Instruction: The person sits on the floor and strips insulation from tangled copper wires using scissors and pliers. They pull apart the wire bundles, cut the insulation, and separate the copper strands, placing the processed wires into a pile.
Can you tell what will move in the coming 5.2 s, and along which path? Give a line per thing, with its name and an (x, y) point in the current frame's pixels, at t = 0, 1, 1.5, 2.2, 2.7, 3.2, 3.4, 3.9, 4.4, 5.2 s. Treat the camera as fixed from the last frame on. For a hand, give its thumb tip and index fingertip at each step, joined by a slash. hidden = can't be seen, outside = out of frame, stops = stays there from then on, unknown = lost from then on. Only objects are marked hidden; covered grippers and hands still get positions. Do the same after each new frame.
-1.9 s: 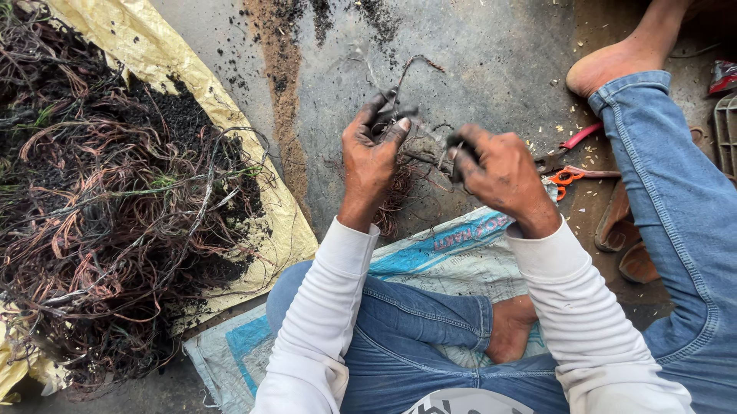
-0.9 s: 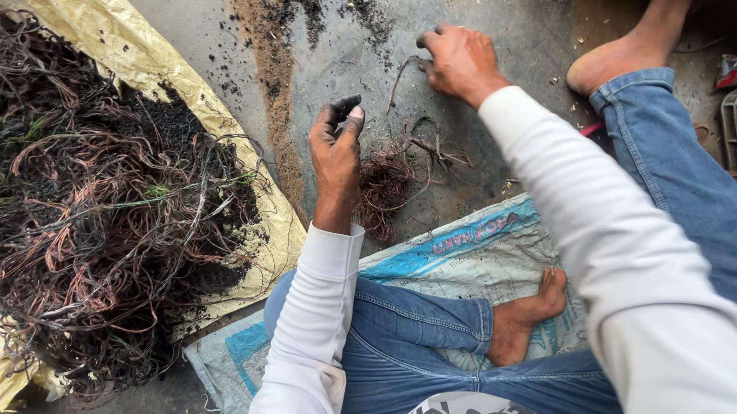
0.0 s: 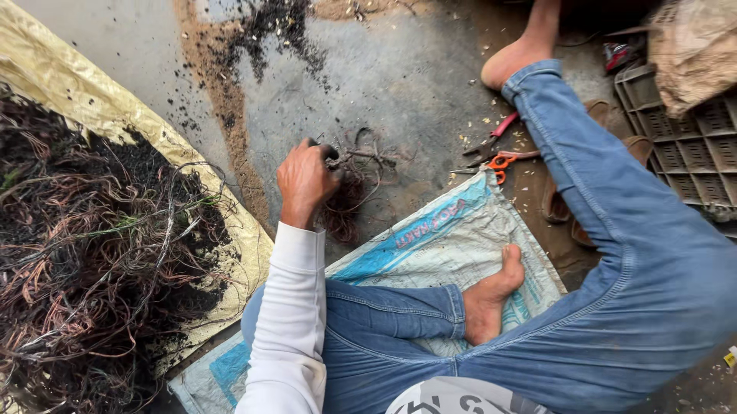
black insulated wire piece: (363, 154) (349, 130) (337, 137) (323, 122) (320, 117) (307, 134) (298, 135) (302, 110) (311, 112) (216, 125)
left hand: (339, 172)/(332, 153) (304, 142)/(299, 132) (302, 152)/(303, 145) (295, 137)/(294, 131) (278, 129)/(284, 126) (266, 133)/(258, 122) (266, 126)/(250, 120) (314, 126)/(310, 109) (327, 142)/(317, 118) (236, 124)/(221, 119)
right hand: (595, 49)/(607, 30) outside (517, 74)/(513, 56) (359, 139)/(354, 132) (381, 107)/(376, 113) (385, 105)/(378, 97) (385, 94)/(386, 93) (331, 139)/(333, 129) (331, 113)/(315, 82) outside/(486, 2)

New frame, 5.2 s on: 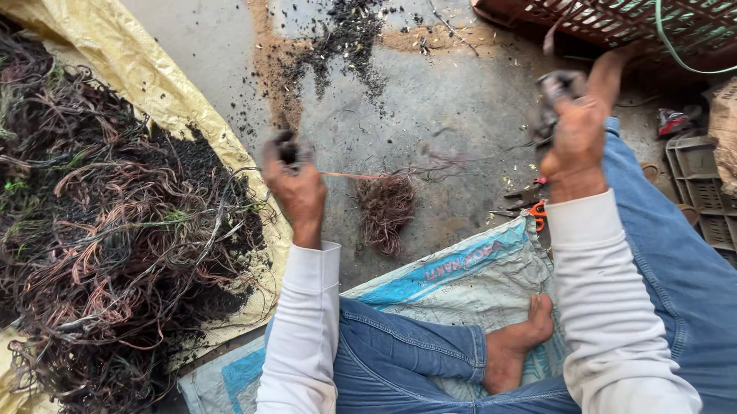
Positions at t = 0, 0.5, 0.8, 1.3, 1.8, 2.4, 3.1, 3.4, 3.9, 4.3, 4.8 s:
black insulated wire piece: (288, 140) (325, 131) (345, 130) (385, 142) (392, 157) (403, 142) (399, 136) (399, 135) (395, 159) (395, 166) (376, 148)
thin loose wire strands: (447, 161) (438, 123) stops
left hand: (304, 143)/(292, 135) (342, 149)/(328, 127) (350, 150)/(351, 130) (379, 162)/(380, 155) (339, 142)/(345, 142) (380, 160)/(385, 150) (381, 166)/(381, 164) (386, 168)/(389, 157) (388, 169)/(390, 157) (384, 174)/(383, 170) (374, 167)/(376, 147)
right hand: (563, 79)/(559, 81) (569, 53)/(567, 56) (480, 116)/(492, 99) (388, 146)/(387, 140) (413, 138)/(423, 137) (420, 132)/(424, 123) (422, 133)/(433, 121) (432, 125)/(445, 102) (406, 161)/(402, 148) (424, 121)/(421, 115) (393, 134)/(385, 123)

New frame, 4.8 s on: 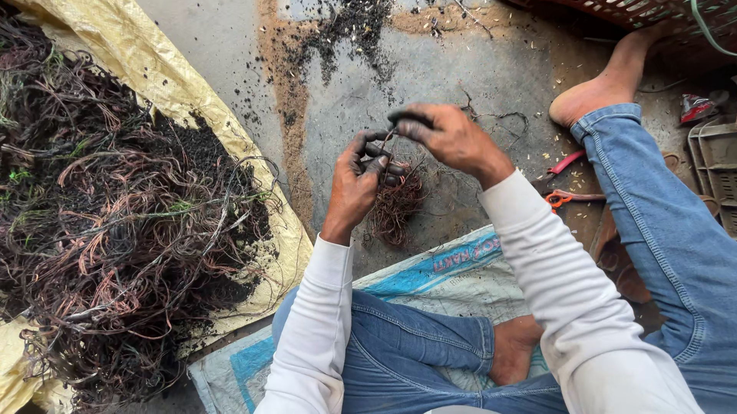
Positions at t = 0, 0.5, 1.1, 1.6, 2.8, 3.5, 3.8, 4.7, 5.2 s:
black insulated wire piece: (387, 138) (392, 145) (396, 148) (392, 142) (401, 155) (398, 155) (394, 160) (392, 152) (396, 152)
left hand: (385, 158)/(388, 136) (382, 151)/(385, 141) (385, 153)/(386, 152) (384, 153)/(385, 151) (385, 161)/(394, 150) (384, 167)/(387, 155) (377, 165)/(378, 158) (385, 158)/(384, 148) (387, 160)/(390, 150)
right hand: (406, 124)/(397, 112) (409, 145)/(403, 136) (408, 141)/(402, 130) (404, 157)/(397, 135) (413, 166)/(406, 149) (408, 162)/(407, 149) (500, 89)/(499, 78) (409, 154)/(404, 142) (405, 153)/(405, 159)

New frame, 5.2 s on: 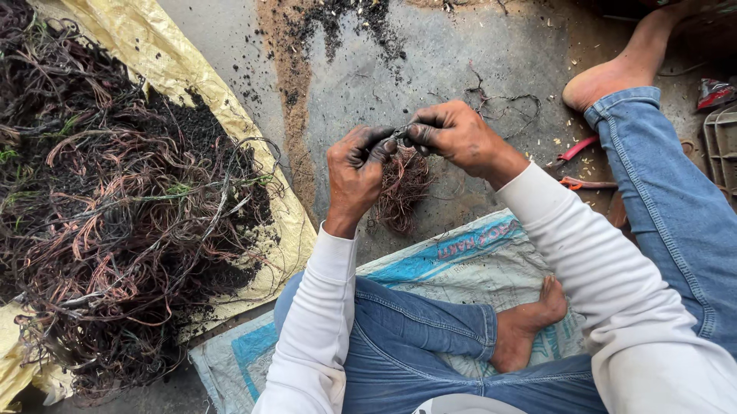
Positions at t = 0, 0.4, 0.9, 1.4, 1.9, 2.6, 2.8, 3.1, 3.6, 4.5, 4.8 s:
black insulated wire piece: (400, 133) (402, 138) (390, 151) (421, 148) (413, 124) (414, 144) (418, 146) (421, 146) (424, 151) (423, 135) (418, 125)
left hand: (390, 142)/(393, 131) (395, 146)/(395, 136) (356, 128)/(359, 127) (361, 126)/(366, 115) (393, 143)/(394, 118) (400, 144)/(407, 137) (408, 148)/(408, 143) (413, 149)/(413, 148) (409, 151)/(419, 164) (406, 146)/(415, 141) (406, 145)/(413, 129)
right hand: (409, 134)/(409, 141) (416, 144)/(410, 132) (411, 168)/(405, 157) (446, 158)/(430, 139) (439, 132)/(434, 120) (442, 143)/(435, 137) (444, 143)/(434, 137) (440, 149)/(430, 139) (451, 150)/(431, 141) (447, 123)/(445, 109) (432, 128)/(432, 112)

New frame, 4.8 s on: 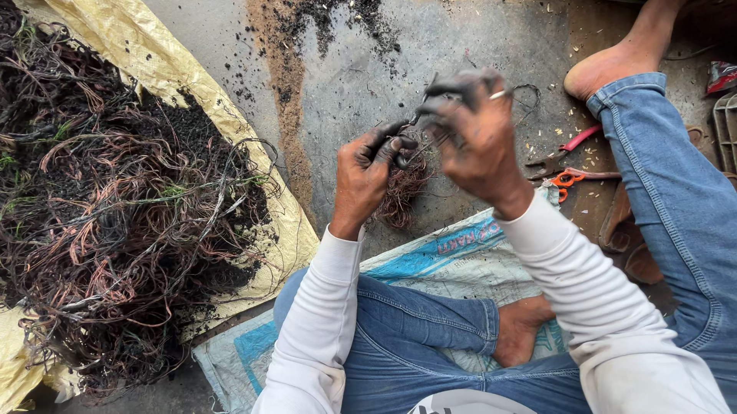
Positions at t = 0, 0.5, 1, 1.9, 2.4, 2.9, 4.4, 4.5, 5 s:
black insulated wire piece: (410, 123) (417, 133) (407, 139) (394, 126) (390, 122) (387, 130) stops
left hand: (399, 142)/(406, 126) (407, 150)/(406, 136) (400, 144)/(399, 140) (384, 144)/(386, 146) (383, 140)/(383, 142) (386, 139)/(385, 139) stops
right hand: (423, 125)/(422, 109) (437, 110)/(445, 105) (408, 145)/(418, 121) (443, 38)/(441, 34) (408, 111)/(403, 100) (393, 121)/(393, 112) (391, 130)/(392, 123) (395, 132)/(398, 122) (408, 135)/(394, 125)

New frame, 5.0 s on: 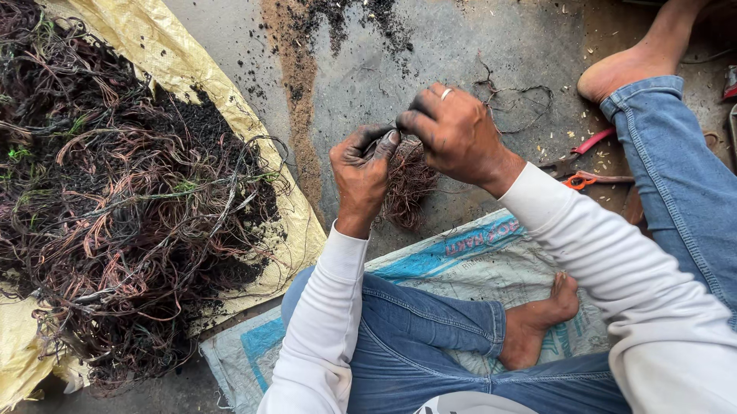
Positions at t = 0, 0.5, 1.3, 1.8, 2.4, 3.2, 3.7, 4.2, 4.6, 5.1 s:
orange-handled scissors: (575, 182) (575, 182) (575, 182) (573, 198) (557, 154) (427, 171) (387, 166) (383, 150) (383, 148) (405, 142)
black insulated wire piece: (397, 129) (402, 131) (370, 130) (353, 111) (359, 113) (362, 114) (351, 105) (360, 113) (357, 110) (330, 122)
left hand: (396, 136)/(395, 130) (395, 137)/(395, 132) (378, 127)/(381, 126) (345, 115)/(352, 114) (360, 121)/(361, 111) (356, 116)/(358, 110) (348, 116)/(345, 105) (361, 122)/(361, 118) (359, 121)/(360, 118) (343, 122)/(339, 119)
right hand: (419, 129)/(405, 119) (423, 132)/(410, 123) (499, 113)/(495, 100) (592, 202)/(586, 192) (546, 167)/(565, 145) (431, 173)/(423, 169) (406, 175)/(396, 170) (414, 155)/(395, 159) (414, 144)/(394, 151) (435, 152)/(404, 144)

